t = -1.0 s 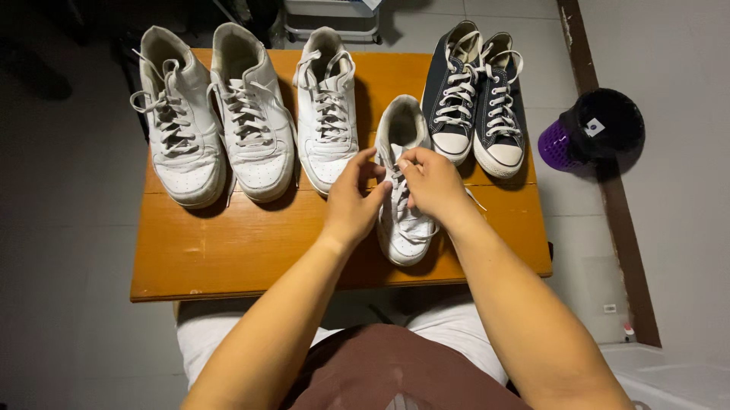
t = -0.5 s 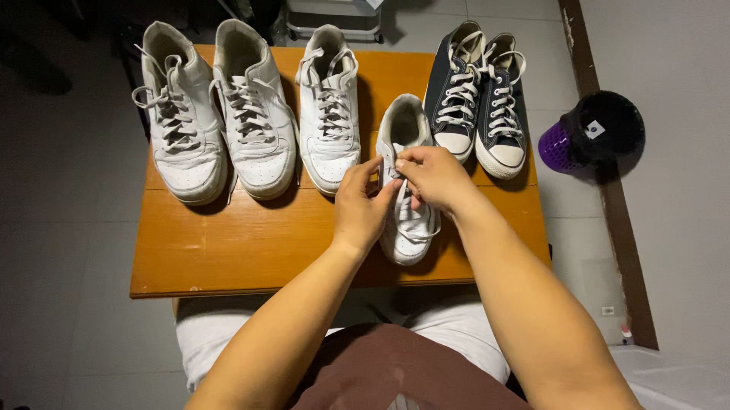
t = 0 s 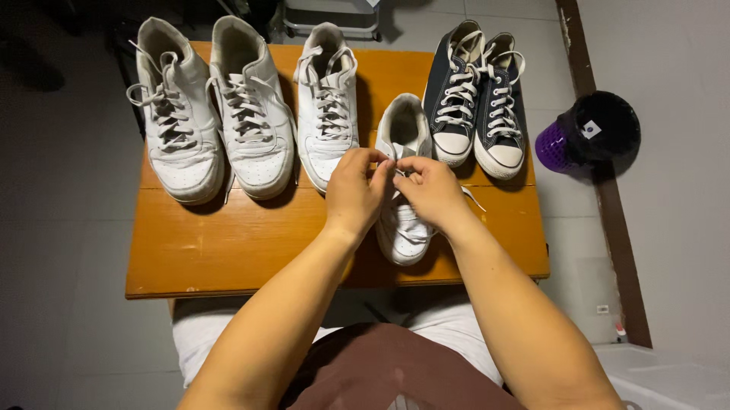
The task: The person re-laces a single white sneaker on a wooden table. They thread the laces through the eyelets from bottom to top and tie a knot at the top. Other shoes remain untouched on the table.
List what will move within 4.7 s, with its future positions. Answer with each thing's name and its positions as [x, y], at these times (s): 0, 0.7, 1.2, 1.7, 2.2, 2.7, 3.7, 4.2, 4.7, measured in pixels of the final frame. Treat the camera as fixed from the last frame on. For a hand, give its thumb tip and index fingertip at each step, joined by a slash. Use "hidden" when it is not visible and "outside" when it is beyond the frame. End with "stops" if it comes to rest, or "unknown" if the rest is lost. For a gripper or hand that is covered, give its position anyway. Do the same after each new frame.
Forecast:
left hand: [388, 164]/[381, 160] [386, 165]/[376, 159] [381, 164]/[375, 162] [380, 161]/[374, 160] [386, 162]/[377, 163] [384, 161]/[378, 162] [381, 159]/[374, 158] [367, 160]/[364, 163] [352, 166]/[343, 149]
right hand: [396, 180]/[394, 172] [410, 171]/[408, 167] [420, 179]/[417, 167] [423, 176]/[420, 167] [419, 175]/[418, 168] [419, 175]/[419, 165] [397, 204]/[446, 169] [398, 203]/[445, 171] [438, 174]/[453, 152]

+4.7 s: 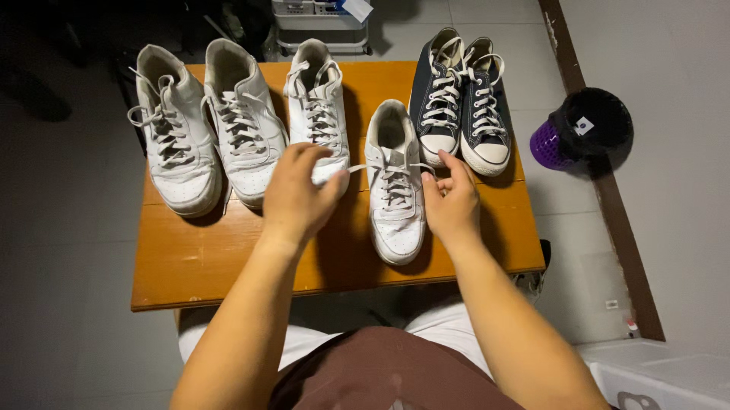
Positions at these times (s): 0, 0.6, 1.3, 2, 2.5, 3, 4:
white lace-up sneaker: [395, 183] [394, 183] [393, 185] [395, 188] [395, 183] [383, 142] [374, 113]
left hand: [339, 174]/[329, 158] [364, 177]/[358, 182] [343, 216]/[333, 221] [340, 128]/[347, 105] [380, 272]/[368, 224] [379, 235]/[367, 197] [367, 241]/[366, 229]
right hand: [426, 177]/[440, 154] [424, 169]/[425, 167] [437, 201]/[441, 197] [395, 152]/[387, 139] [404, 241]/[423, 214] [401, 210]/[412, 190] [331, 119]/[334, 85]

